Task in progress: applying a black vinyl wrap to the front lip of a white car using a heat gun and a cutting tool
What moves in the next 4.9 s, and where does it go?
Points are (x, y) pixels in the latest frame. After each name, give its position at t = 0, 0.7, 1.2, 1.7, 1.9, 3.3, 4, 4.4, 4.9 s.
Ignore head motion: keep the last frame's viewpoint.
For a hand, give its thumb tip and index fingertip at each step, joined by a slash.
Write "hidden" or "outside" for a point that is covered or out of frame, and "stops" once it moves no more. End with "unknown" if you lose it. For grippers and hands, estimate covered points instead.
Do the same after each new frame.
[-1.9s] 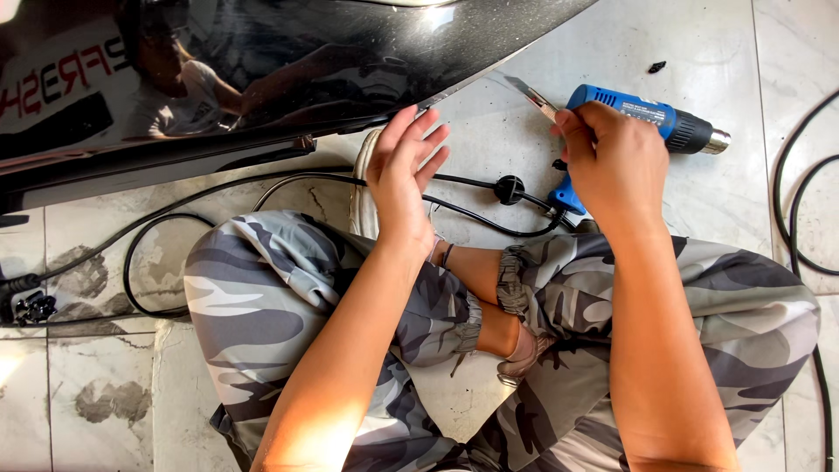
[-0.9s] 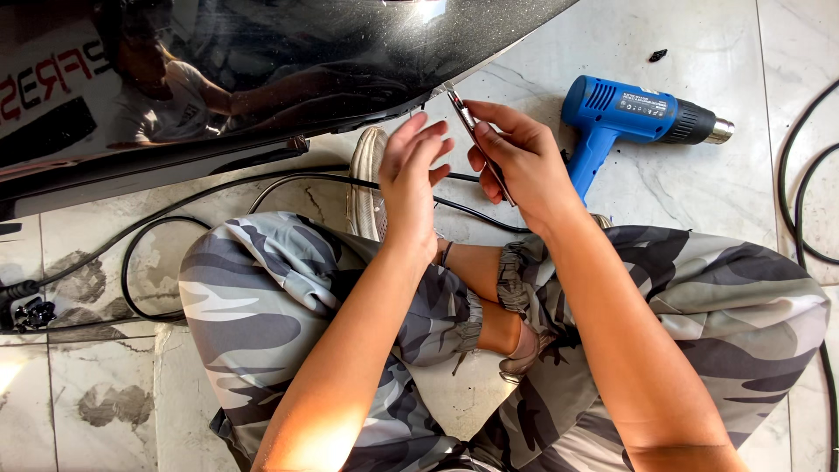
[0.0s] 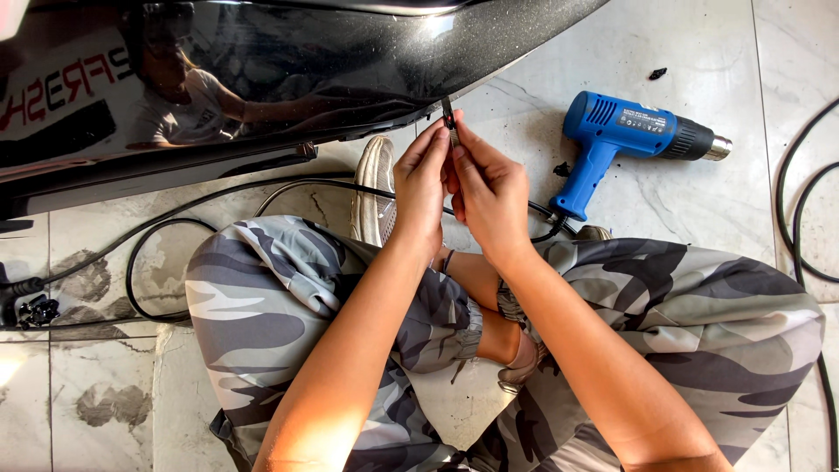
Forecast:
silver utility knife: (454, 135) (446, 140) (451, 140) (452, 142) (454, 142) (469, 166) (443, 157) (458, 165) (423, 174)
right hand: (459, 152)/(454, 121) (450, 159)/(445, 129) (452, 153)/(448, 127) (457, 161)/(454, 133) (456, 152)/(452, 128) (470, 157)/(465, 133) (450, 170)/(441, 145) (462, 162)/(458, 135) (427, 175)/(416, 148)

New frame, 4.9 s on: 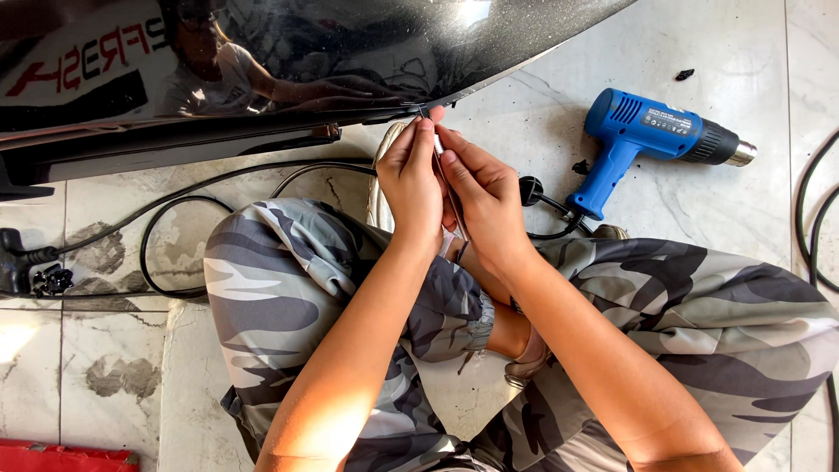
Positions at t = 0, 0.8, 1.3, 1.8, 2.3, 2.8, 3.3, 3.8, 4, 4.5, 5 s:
silver utility knife: (440, 157) (539, 159) (548, 162) (595, 168) (616, 124) (593, 105) (592, 104) (588, 103) (589, 103) (513, 132) (496, 132)
left hand: (456, 125)/(455, 111) (503, 147)/(491, 120) (501, 143)/(496, 133) (541, 165)/(531, 126) (535, 148)/(532, 156) (514, 163)/(519, 129) (490, 138)/(474, 102) (456, 125)/(451, 100) (452, 123)/(447, 101) (440, 129)/(423, 94) (447, 124)/(431, 92)
right hand: (445, 158)/(435, 130) (556, 173)/(543, 171) (571, 170)/(550, 162) (589, 174)/(594, 190) (616, 121)/(618, 141) (590, 106)/(591, 111) (588, 107)/(592, 112) (586, 106)/(589, 108) (585, 106)/(586, 111) (522, 139)/(516, 143) (501, 134)/(493, 132)

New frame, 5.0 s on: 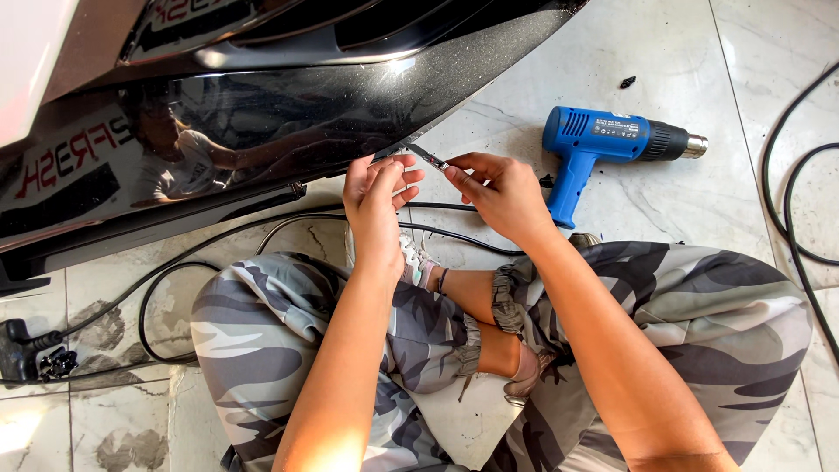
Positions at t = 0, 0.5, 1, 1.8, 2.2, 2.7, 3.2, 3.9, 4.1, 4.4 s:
silver utility knife: (447, 168) (435, 172) (434, 168) (435, 165) (428, 168) (427, 165) (422, 162) (421, 166) (419, 166) (427, 170)
left hand: (399, 168)/(383, 141) (396, 169)/(383, 146) (395, 170)/(379, 144) (396, 174)/(375, 147) (399, 167)/(380, 143) (392, 174)/(383, 142) (413, 172)/(407, 154) (417, 168)/(403, 152) (413, 170)/(400, 152) (420, 169)/(409, 153)
right hand: (452, 169)/(446, 167) (441, 174)/(433, 169) (445, 169)/(435, 169) (441, 170)/(435, 161) (438, 177)/(430, 168) (440, 177)/(430, 165) (443, 181)/(428, 149) (436, 180)/(424, 154) (432, 182)/(421, 155) (441, 186)/(432, 157)

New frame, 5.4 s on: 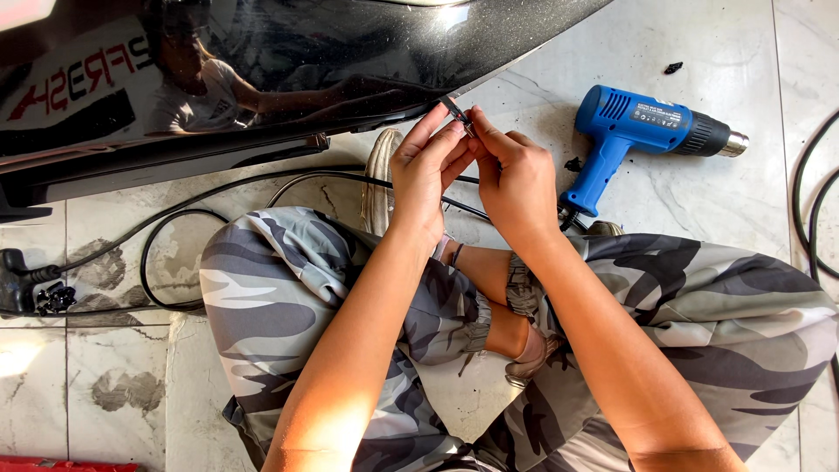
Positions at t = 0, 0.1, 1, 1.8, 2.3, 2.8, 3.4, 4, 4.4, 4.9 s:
silver utility knife: (467, 126) (465, 124) (433, 121) (505, 119) (492, 121) (465, 122) (487, 119) (478, 107) (502, 117) (488, 112)
left hand: (458, 128)/(446, 104) (456, 128)/(444, 104) (437, 136)/(416, 116) (427, 129)/(402, 103) (441, 129)/(419, 102) (419, 128)/(395, 100) (425, 126)/(413, 98) (424, 128)/(415, 114) (430, 140)/(399, 125) (479, 108)/(487, 102)
right hand: (479, 143)/(473, 109) (475, 142)/(468, 107) (460, 139)/(436, 112) (520, 129)/(509, 111) (504, 128)/(495, 105) (476, 131)/(463, 109) (502, 129)/(490, 110) (493, 114)/(477, 98) (519, 127)/(504, 114) (502, 110)/(489, 96)

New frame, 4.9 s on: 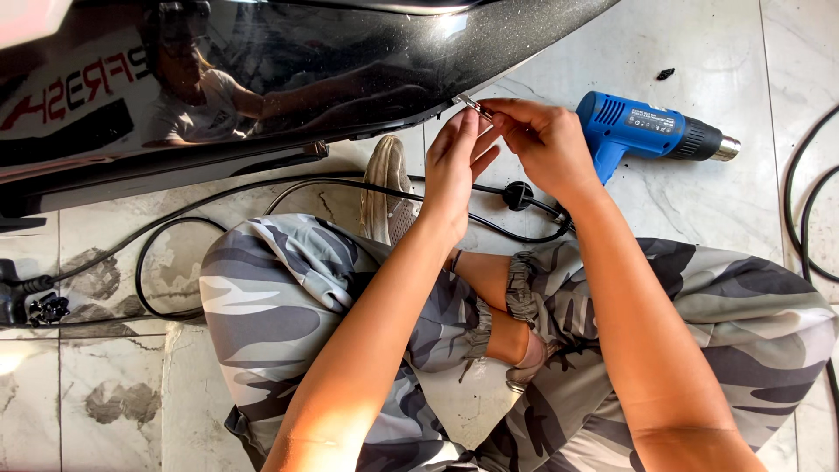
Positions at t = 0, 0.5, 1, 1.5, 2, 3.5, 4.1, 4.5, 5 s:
silver utility knife: (482, 113) (486, 113) (492, 117) (465, 130) (521, 136) (515, 157) (489, 155) (489, 164) (469, 178)
left hand: (474, 109)/(481, 104) (478, 102)/(489, 102) (487, 102)/(495, 102) (459, 118)/(465, 111) (463, 146)/(456, 122) (427, 153)/(374, 125) (410, 144)/(373, 121) (408, 144)/(368, 125) (405, 135)/(359, 116)
right hand: (496, 112)/(483, 98) (495, 114)/(483, 95) (508, 120)/(496, 99) (472, 129)/(459, 108) (537, 154)/(519, 132) (505, 142)/(493, 127) (482, 132)/(467, 121) (483, 137)/(468, 124) (469, 167)/(447, 151)

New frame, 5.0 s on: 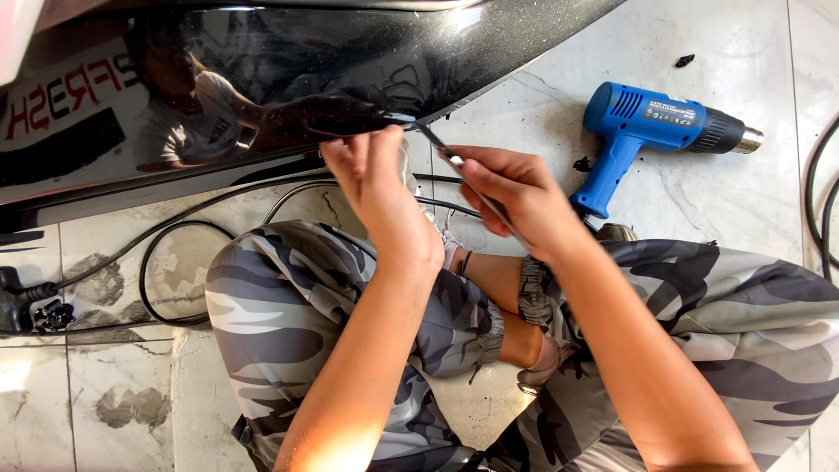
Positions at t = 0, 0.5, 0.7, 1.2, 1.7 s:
silver utility knife: (469, 180) (629, 139) (603, 177) (659, 256) outside
left hand: (400, 135)/(351, 116) (469, 172)/(411, 140) (559, 211)/(534, 157) (428, 275)/(449, 236) (575, 323)/(488, 337)
right hand: (469, 168)/(446, 151) (624, 141)/(619, 136) (615, 185)/(608, 201) (655, 267)/(641, 261) outside

